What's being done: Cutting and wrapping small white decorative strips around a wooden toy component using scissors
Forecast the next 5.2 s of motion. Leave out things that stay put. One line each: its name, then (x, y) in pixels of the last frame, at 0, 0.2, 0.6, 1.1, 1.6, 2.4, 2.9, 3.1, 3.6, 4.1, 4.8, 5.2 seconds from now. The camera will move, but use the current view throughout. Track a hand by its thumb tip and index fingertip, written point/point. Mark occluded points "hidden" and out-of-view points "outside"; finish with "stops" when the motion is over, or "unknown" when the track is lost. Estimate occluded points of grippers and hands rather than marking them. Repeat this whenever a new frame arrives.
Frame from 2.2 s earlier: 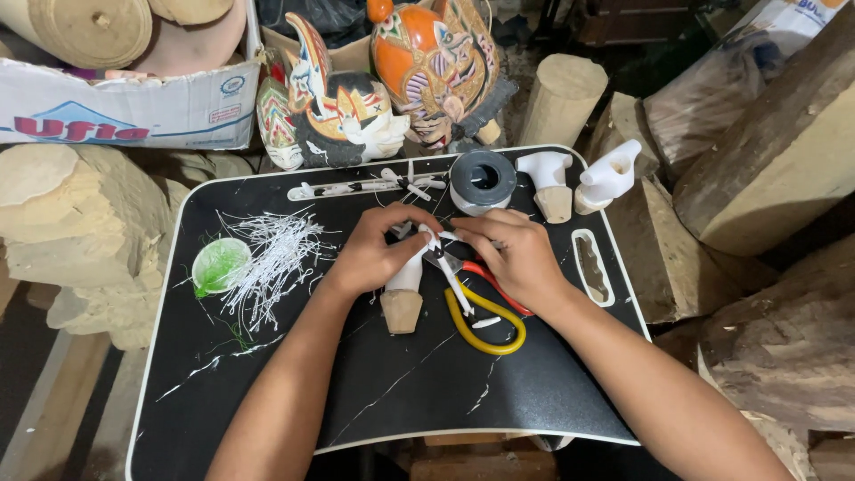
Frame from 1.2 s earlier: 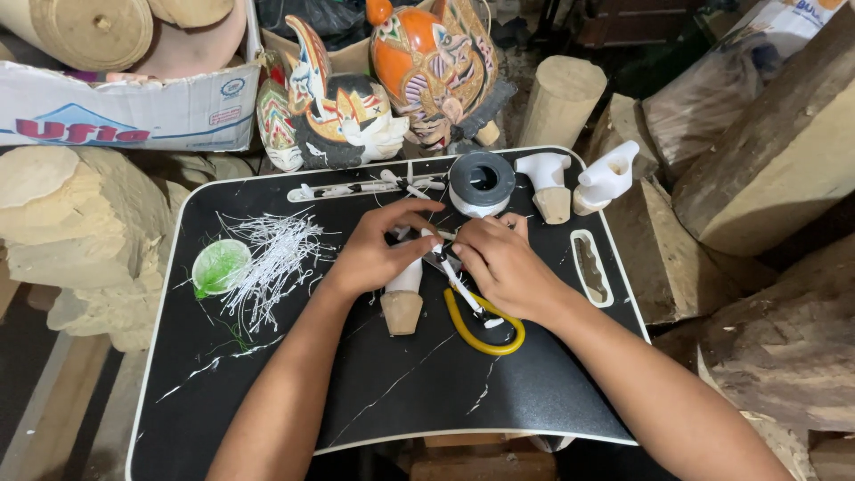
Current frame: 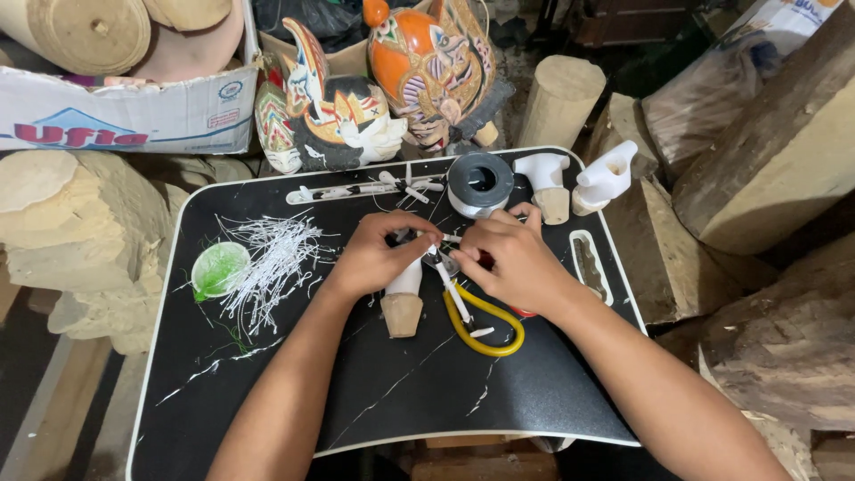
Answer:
white jointed puppet arm: (453, 290) (454, 288) (451, 288) (456, 286) (456, 292) (458, 289) (459, 291) (460, 291) (459, 292) (479, 290) stops
left hand: (436, 240)/(443, 227) (435, 234)/(440, 223) (435, 228)/(439, 221) (432, 229)/(436, 225) (435, 238)/(437, 228) (443, 242)/(442, 227) (440, 239)/(442, 230) (441, 242)/(444, 230) (439, 243)/(441, 230) (445, 255)/(435, 229) stops
right hand: (457, 253)/(474, 262) (462, 233)/(470, 240) (477, 219)/(478, 226) (472, 225)/(470, 209) (445, 239)/(442, 233) (453, 238)/(456, 239) (448, 238)/(448, 238) (451, 233)/(452, 243) (445, 240)/(449, 242) (454, 237)/(456, 238) (453, 239)/(452, 239) (452, 246)/(452, 240)

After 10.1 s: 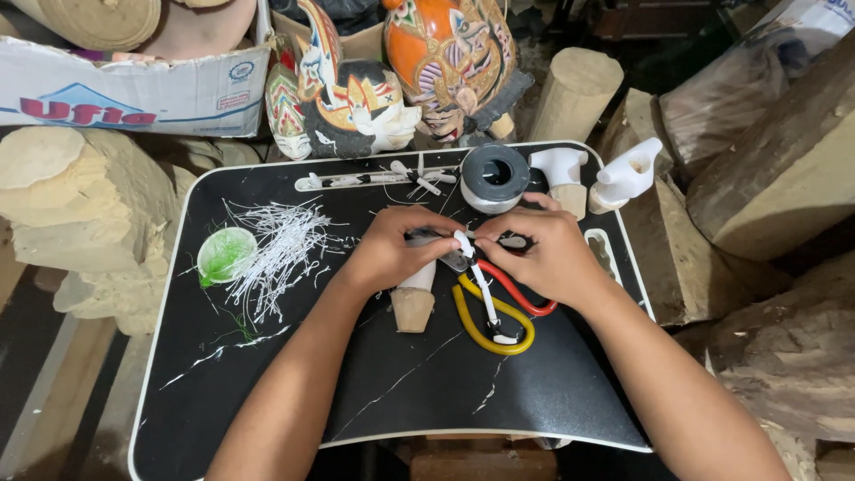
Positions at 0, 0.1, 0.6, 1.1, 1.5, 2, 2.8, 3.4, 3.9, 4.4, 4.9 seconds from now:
gray spool of white string: (494, 178) (494, 178) (494, 178) (494, 178) (494, 178) (494, 178) (490, 177) (536, 129) (501, 164) (502, 180) (505, 178)
white jointed puppet arm: (509, 242) (509, 242) (511, 242) (507, 243) (480, 238) (510, 241) (485, 243) stops
right hand: (477, 244)/(478, 235) (475, 243)/(474, 235) (477, 239)/(476, 233) (477, 238)/(474, 235) (470, 245)/(466, 232) (469, 238)/(469, 235) (492, 204)/(498, 183) (540, 178)/(555, 145) (512, 196)/(513, 171) (509, 219)/(514, 177) (494, 242)/(487, 237)

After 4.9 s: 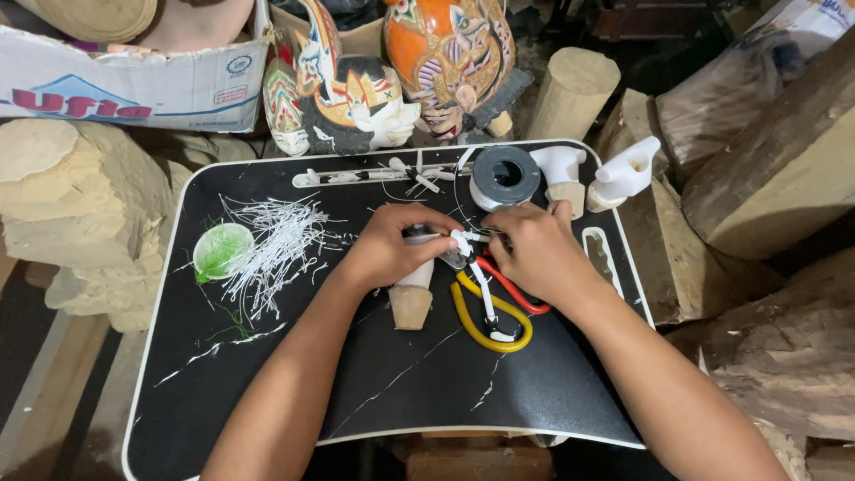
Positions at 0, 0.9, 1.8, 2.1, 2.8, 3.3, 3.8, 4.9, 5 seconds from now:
right hand: (493, 240)/(486, 235) (485, 227)/(491, 231) (550, 172)/(548, 168) (591, 164)/(591, 162) (549, 215)/(553, 219) (578, 193)/(560, 174) (519, 184)/(512, 170) (506, 221)/(501, 209) (501, 222)/(495, 210)

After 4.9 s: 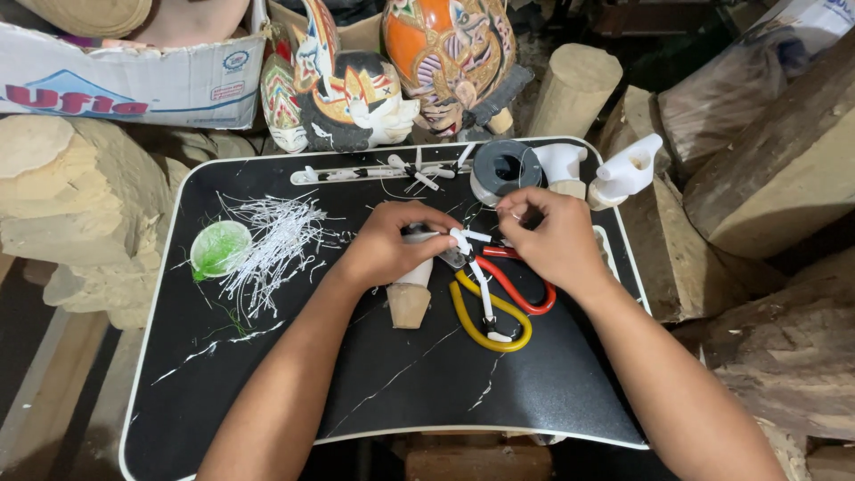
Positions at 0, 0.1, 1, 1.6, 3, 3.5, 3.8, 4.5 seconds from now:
right hand: (505, 220)/(500, 207) (500, 220)/(494, 209) (491, 213)/(479, 176) (487, 222)/(461, 195) (490, 203)/(472, 194) (566, 161)/(544, 154) (582, 160)/(562, 156) (504, 227)/(503, 204)

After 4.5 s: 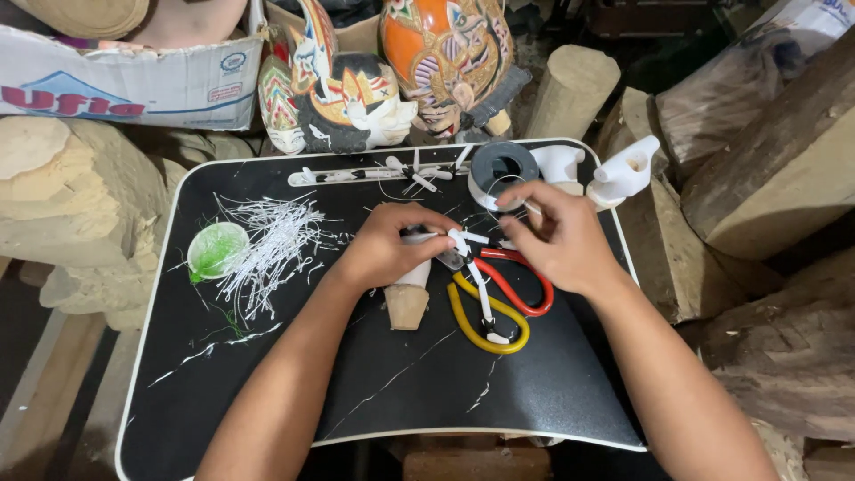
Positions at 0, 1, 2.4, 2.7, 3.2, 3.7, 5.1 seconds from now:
white jointed puppet arm: (480, 285) (480, 284) (482, 283) (488, 285) (504, 277) (511, 268) (506, 308)
white jointed puppet arm: (488, 240) (488, 240) hidden hidden (465, 235) (473, 237) hidden
right hand: (503, 228)/(502, 205) (504, 246)/(502, 182) (459, 251)/(459, 232) (464, 257)/(458, 230) (484, 231)/(478, 211) (497, 221)/(492, 202) (458, 234)/(455, 238)

